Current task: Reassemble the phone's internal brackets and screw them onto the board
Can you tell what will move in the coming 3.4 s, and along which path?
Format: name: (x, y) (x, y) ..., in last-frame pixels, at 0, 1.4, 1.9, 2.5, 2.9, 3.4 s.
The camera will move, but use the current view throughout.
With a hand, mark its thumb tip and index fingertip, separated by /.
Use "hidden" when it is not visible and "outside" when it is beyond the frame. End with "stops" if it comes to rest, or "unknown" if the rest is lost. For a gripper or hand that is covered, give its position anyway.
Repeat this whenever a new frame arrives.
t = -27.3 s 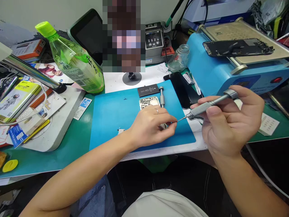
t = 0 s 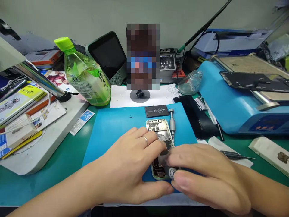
grey precision screwdriver with ringed grip: (174, 174) (179, 172) (179, 170) (179, 173) stops
left hand: (177, 187)/(164, 158) (152, 169)/(150, 147) (150, 168)/(149, 150) (155, 168)/(151, 150) (155, 168)/(150, 151) (154, 162)/(152, 151)
right hand: (177, 174)/(176, 176) (181, 169)/(179, 173) (180, 169)/(179, 174) (184, 171)/(181, 178) (182, 172)/(181, 179) (182, 175)/(179, 178)

